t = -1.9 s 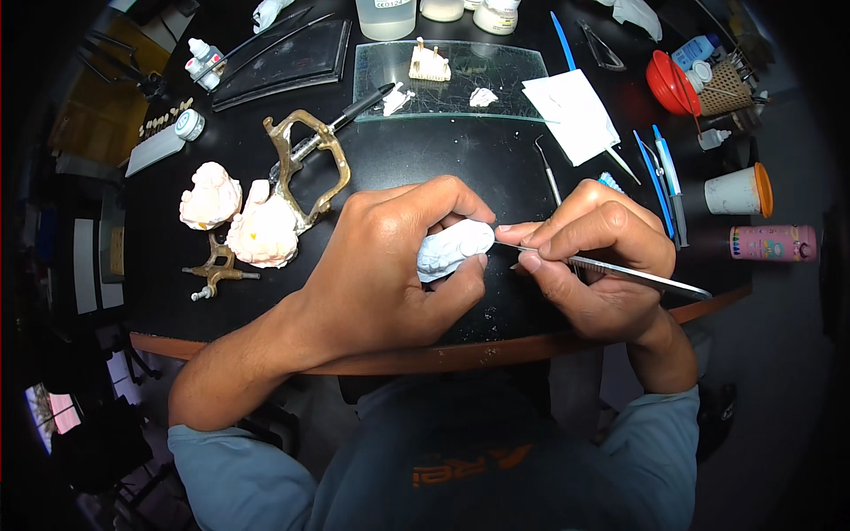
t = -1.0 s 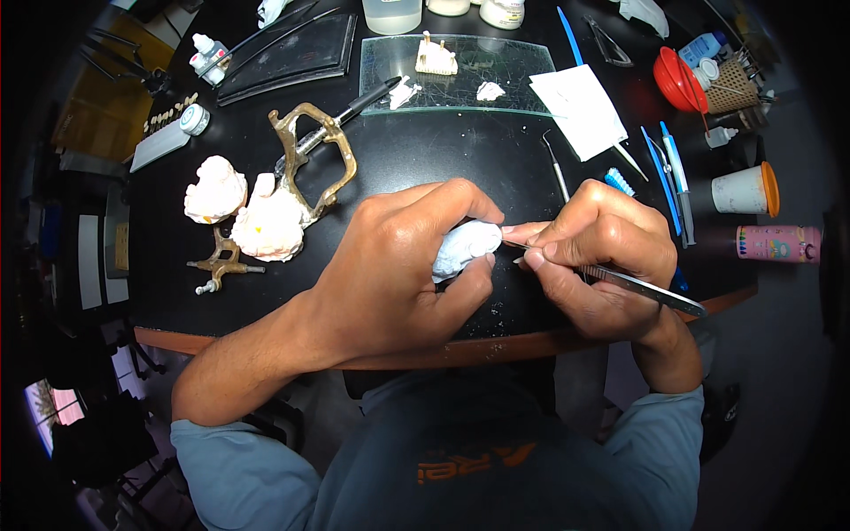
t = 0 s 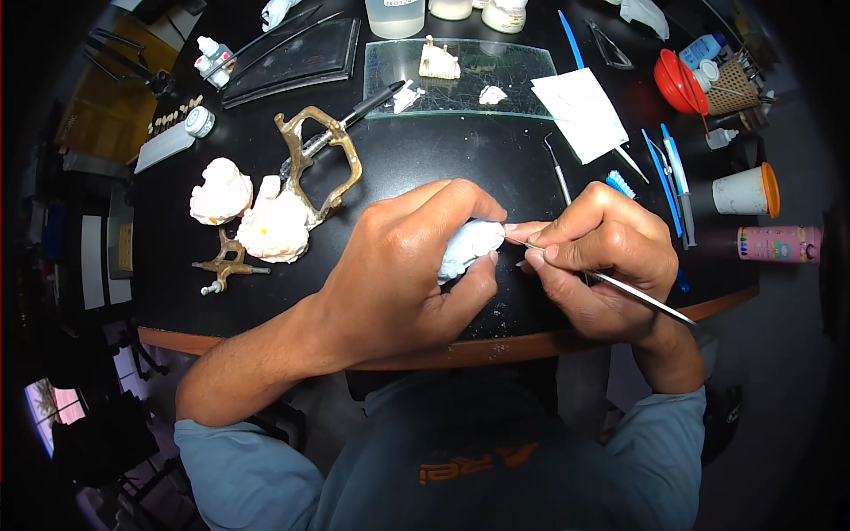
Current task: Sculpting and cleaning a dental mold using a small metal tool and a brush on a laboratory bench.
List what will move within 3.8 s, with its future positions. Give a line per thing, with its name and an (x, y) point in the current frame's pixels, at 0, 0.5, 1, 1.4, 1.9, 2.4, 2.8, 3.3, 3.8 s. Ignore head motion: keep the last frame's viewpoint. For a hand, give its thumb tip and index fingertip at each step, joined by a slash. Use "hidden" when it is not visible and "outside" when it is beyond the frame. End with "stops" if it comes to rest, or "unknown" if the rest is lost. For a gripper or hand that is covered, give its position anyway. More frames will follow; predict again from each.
metal scalpel: (604, 279) (606, 283) (603, 292) (593, 297) (599, 295) (595, 295) (596, 302) (593, 289) (599, 290)
left hand: (478, 259)/(492, 220) (486, 249)/(494, 209) (494, 243)/(500, 189) (497, 243)/(496, 192) (508, 253)/(503, 191) (509, 250)/(505, 190) (501, 246)/(501, 190) (499, 241)/(502, 191) (496, 242)/(502, 193)
right hand: (531, 251)/(551, 262) (533, 247)/(561, 263) (535, 252)/(557, 260) (533, 253)/(558, 269) (538, 257)/(568, 267) (537, 259)/(565, 272) (542, 256)/(565, 265) (537, 252)/(554, 264) (536, 252)/(556, 260)

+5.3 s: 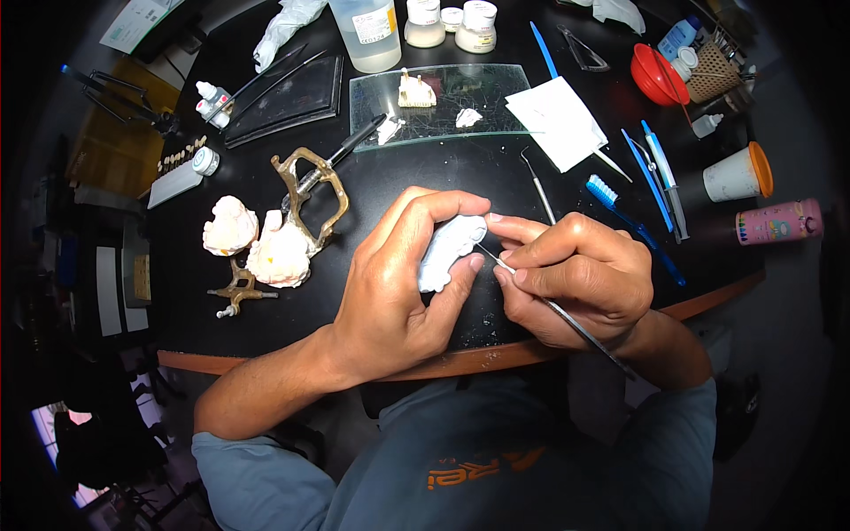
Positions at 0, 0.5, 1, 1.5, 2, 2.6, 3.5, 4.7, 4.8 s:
pale blue dental cast: (450, 251) (449, 251) (450, 252) (446, 249) (443, 245) (454, 207) (474, 215) stops
metal scalpel: (558, 309) (562, 303) (564, 301) (560, 305) (569, 295) stops
left hand: (470, 257)/(476, 206) (464, 256)/(476, 211) (466, 258)/(478, 211) (464, 260)/(470, 217) (472, 260)/(462, 203) (462, 242)/(452, 167) (465, 235)/(476, 182) stops
right hand: (497, 270)/(522, 279) (510, 267)/(530, 276) (508, 267)/(529, 276) (505, 268)/(526, 281) (513, 262)/(529, 268) (520, 260)/(531, 266) (510, 268)/(528, 278) (511, 274)/(522, 278) (509, 277)/(520, 281)

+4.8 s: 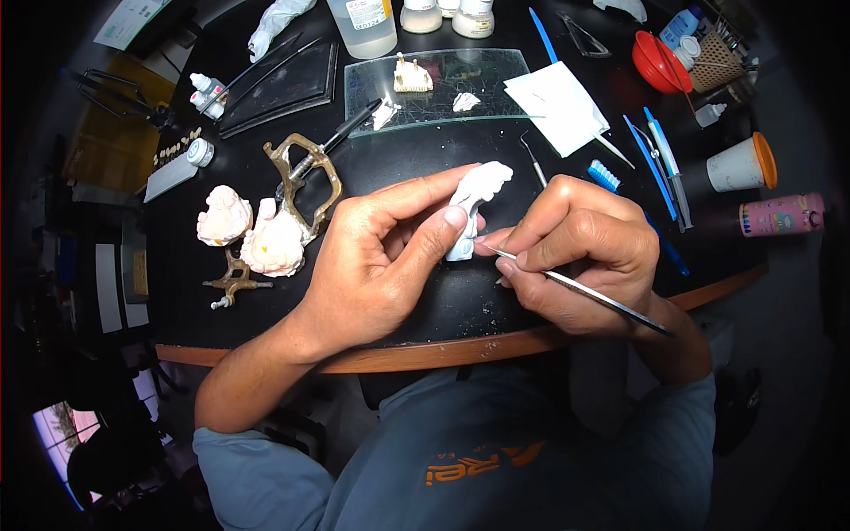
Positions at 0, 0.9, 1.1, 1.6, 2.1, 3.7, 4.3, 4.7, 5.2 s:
pale blue dental cast: (473, 206) (470, 200) (466, 195) (501, 252) (475, 180) (325, 386) (321, 385) (328, 384) (326, 380)
metal scalpel: (575, 285) (576, 287) (580, 287) (629, 250) (548, 251) (514, 253) stops
blue toothbrush: (606, 177) (606, 177) (606, 177) (606, 177) (606, 177) (346, 409) (340, 386) (347, 389) (351, 413)
left hand: (463, 214)/(479, 169) (461, 218)/(470, 162) (456, 221)/(458, 159) (456, 247)/(482, 215) (450, 212)/(462, 157) (355, 388)/(308, 378) (341, 379)/(306, 392) (349, 378)/(312, 394) (351, 376)/(309, 390)
right hand: (509, 264)/(521, 267) (507, 262)/(530, 269) (507, 259)/(531, 266) (557, 200)/(577, 216) (530, 209)/(530, 211) (401, 394)/(363, 390) (391, 386)/(358, 374) (395, 386)/(364, 373) (399, 397)/(365, 387)

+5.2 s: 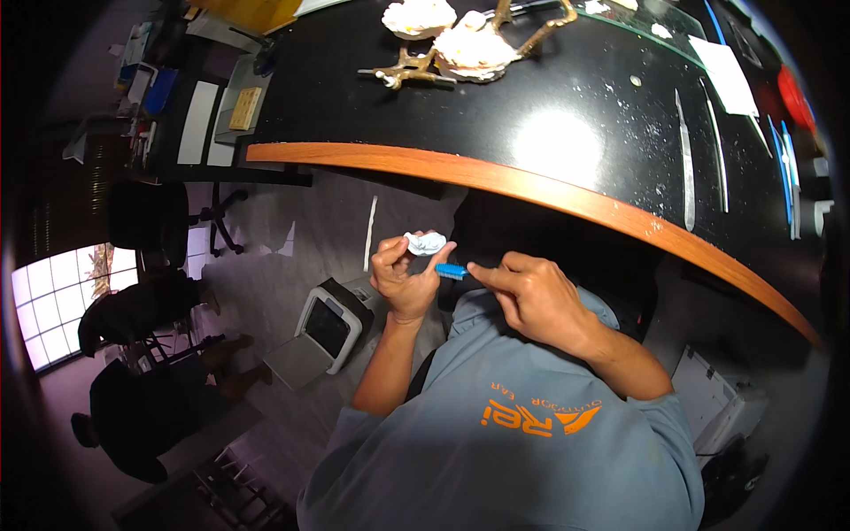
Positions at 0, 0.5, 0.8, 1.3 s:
pale blue dental cast: (425, 243) (438, 245) (446, 244) (441, 255)
blue toothbrush: (456, 272) (476, 241) (492, 247) (540, 310)
left hand: (451, 251)/(404, 244) (461, 257)/(413, 240) (467, 263)/(427, 225) (464, 276)/(421, 232)
right hand: (500, 285)/(473, 257) (516, 271)/(491, 242) (534, 274)/(503, 250) (578, 325)/(554, 303)

